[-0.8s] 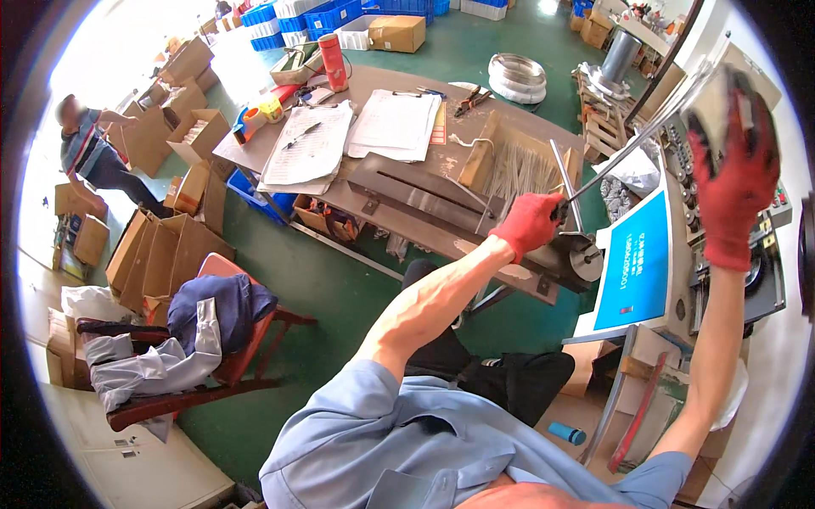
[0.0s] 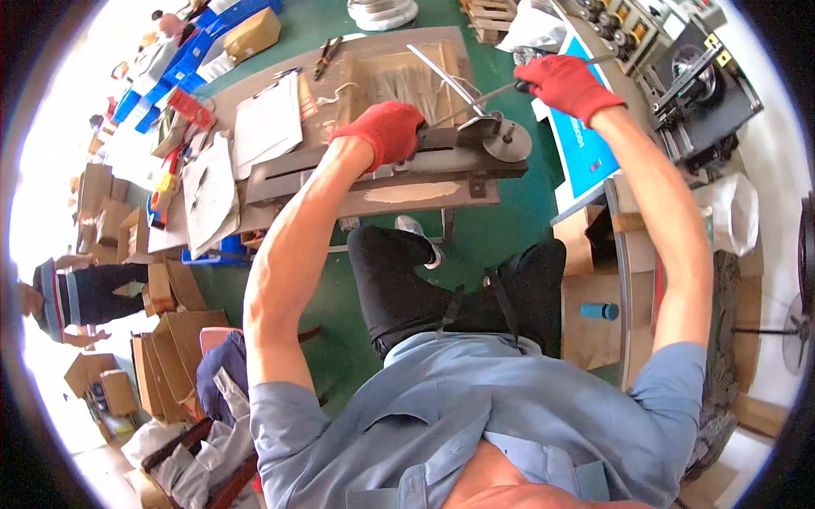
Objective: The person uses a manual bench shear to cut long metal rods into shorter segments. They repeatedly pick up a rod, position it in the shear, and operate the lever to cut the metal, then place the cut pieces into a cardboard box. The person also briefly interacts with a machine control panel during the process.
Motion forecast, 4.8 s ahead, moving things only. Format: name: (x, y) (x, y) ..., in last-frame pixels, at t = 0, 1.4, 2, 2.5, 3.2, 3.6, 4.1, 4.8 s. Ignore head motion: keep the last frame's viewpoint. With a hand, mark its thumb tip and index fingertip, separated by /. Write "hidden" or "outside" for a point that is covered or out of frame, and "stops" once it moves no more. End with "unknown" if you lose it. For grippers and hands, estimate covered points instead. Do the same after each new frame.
long flat metal strip: (497, 93) (511, 135) (519, 130) (525, 131) (511, 136) (515, 139) (510, 143) (475, 141)
steel lever handle of the bench tool: (446, 79) (446, 79) (446, 79) (446, 79) (454, 77) (576, 126) (559, 216) (426, 200)
left hand: (410, 135)/(407, 136) (452, 151)/(451, 140) (465, 139)/(463, 136) (471, 141)/(469, 137) (457, 152)/(455, 140) (452, 154)/(448, 140) (450, 148)/(450, 133) (447, 145)/(444, 147)
right hand: (534, 84)/(526, 76) (543, 135)/(539, 132) (549, 134)/(542, 124) (552, 137)/(548, 122) (541, 139)/(477, 100) (568, 165)/(561, 124) (547, 184)/(539, 194) (455, 178)/(449, 181)

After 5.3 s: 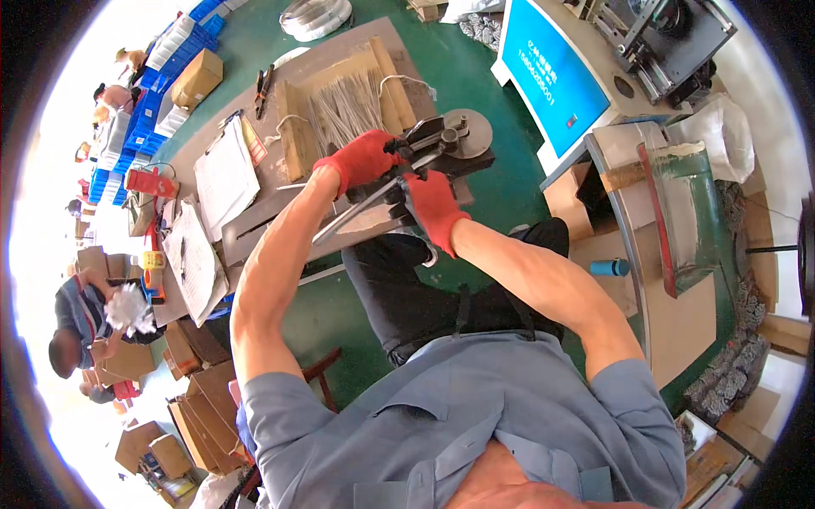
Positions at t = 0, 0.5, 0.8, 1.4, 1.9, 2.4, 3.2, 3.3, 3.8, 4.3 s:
long flat metal strip: (427, 144) (433, 141) (444, 103) (457, 99) (420, 77) (305, 141) hidden hidden hidden hidden
steel lever handle of the bench tool: (372, 200) (432, 228) (523, 220) (481, 54) stops
left hand: (401, 158)/(399, 154) (411, 165)/(409, 163) (424, 140)/(422, 153) (459, 128)/(454, 134) (400, 118)/(401, 109) (279, 124)/(294, 120) (336, 98)/(350, 69) (363, 86)/(374, 53) (496, 132)/(498, 105) (501, 122)/(510, 94)
right hand: (404, 172)/(401, 181) (443, 190)/(442, 194) (483, 142)/(492, 128) (467, 58)/(455, 64) (458, 67)/(455, 66) (469, 138)/(458, 96) (479, 141)/(472, 93) (494, 143)/(494, 100) (598, 225)/(613, 199) (700, 299)/(711, 291)

